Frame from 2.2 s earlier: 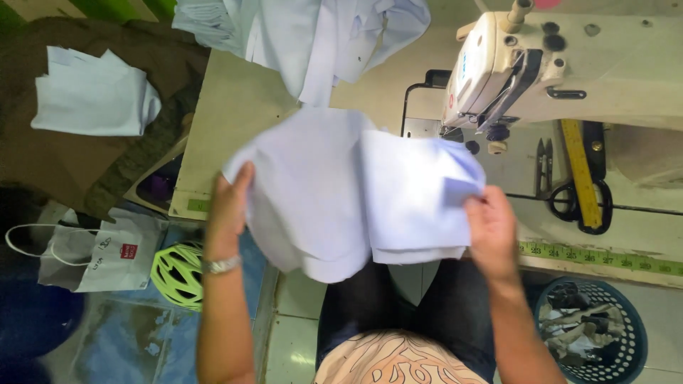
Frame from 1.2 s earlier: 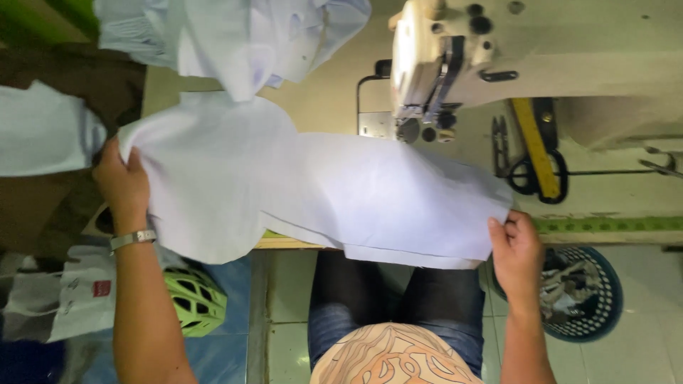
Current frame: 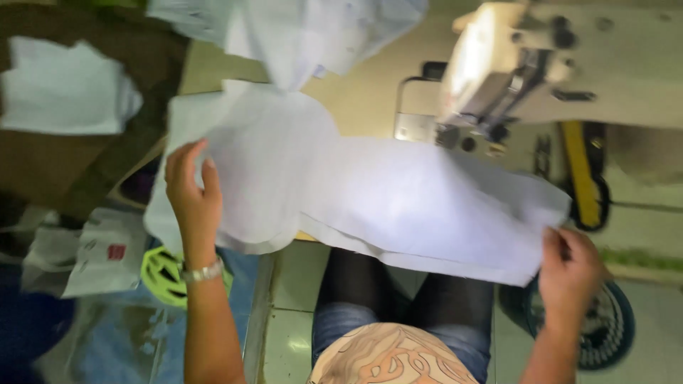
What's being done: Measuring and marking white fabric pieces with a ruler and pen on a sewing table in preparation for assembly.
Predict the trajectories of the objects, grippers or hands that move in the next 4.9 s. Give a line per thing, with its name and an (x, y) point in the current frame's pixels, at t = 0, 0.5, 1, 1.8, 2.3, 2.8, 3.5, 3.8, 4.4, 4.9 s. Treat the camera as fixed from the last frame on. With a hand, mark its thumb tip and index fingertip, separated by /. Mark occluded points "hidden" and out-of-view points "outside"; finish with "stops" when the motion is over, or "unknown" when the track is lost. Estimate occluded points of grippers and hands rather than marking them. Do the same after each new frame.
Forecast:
stack of long white fabric pieces: (347, 192) (371, 194) (389, 207) (345, 196) (351, 197) (366, 193) (371, 187) (376, 188) (387, 189) (370, 197)
left hand: (207, 163)/(207, 146) (497, 266)/(518, 249) (493, 243)/(504, 230) (320, 212)/(305, 193) (335, 216)/(314, 182) (358, 196)/(365, 168) (360, 192)/(360, 169) (365, 190)/(369, 168) (461, 219)/(478, 191) (427, 209)/(432, 181)
right hand: (550, 230)/(555, 235) (611, 258)/(609, 253) (634, 295)/(622, 289) (408, 219)/(408, 197) (468, 223)/(465, 209) (419, 201)/(417, 182) (415, 204)/(414, 183) (418, 198)/(424, 173) (596, 239)/(584, 218) (610, 192)/(621, 182)

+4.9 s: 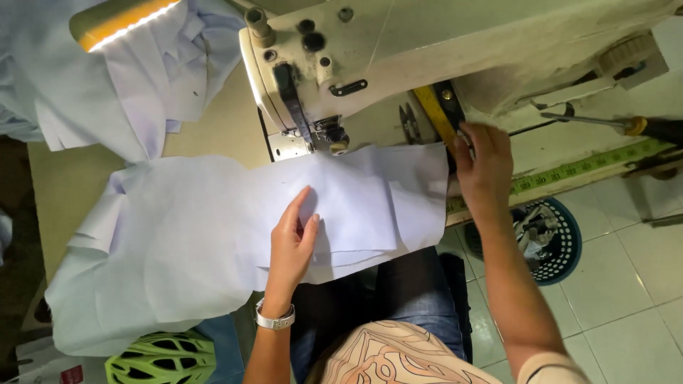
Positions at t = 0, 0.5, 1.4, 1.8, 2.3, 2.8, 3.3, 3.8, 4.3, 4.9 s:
yellow ruler: (440, 122) (450, 163) (377, 255) (372, 249) (372, 248) (374, 251) (375, 253) (375, 255) stops
left hand: (312, 218)/(307, 190) (278, 232)/(268, 198) (356, 202)/(359, 187) (354, 198)/(357, 186) (354, 198)/(357, 187) (355, 203)/(359, 186) (354, 205)/(359, 187) (355, 207)/(358, 187) (353, 207)/(355, 187) (351, 207)/(354, 190)
right hand: (459, 138)/(464, 125) (462, 195)/(461, 194) (389, 311)/(383, 293) (385, 306)/(378, 296) (386, 308)/(377, 303) (387, 310)/(373, 303) (391, 305)/(382, 299) (386, 308)/(375, 295) (404, 280)/(397, 281) (385, 302)/(381, 278)

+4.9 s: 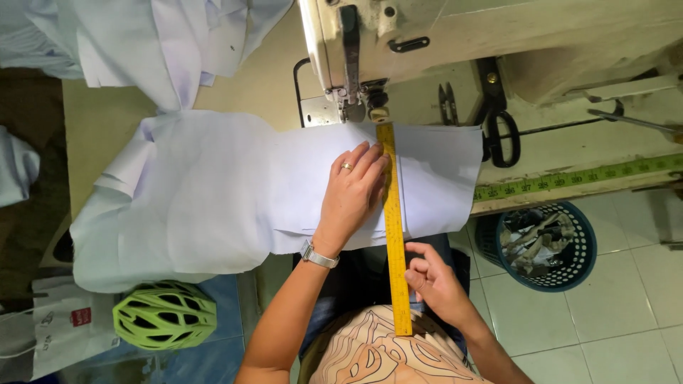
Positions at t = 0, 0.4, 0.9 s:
yellow ruler: (394, 228) (434, 173) (436, 145)
right hand: (402, 276)/(399, 252) (433, 224)/(441, 206) (488, 128)/(503, 127)

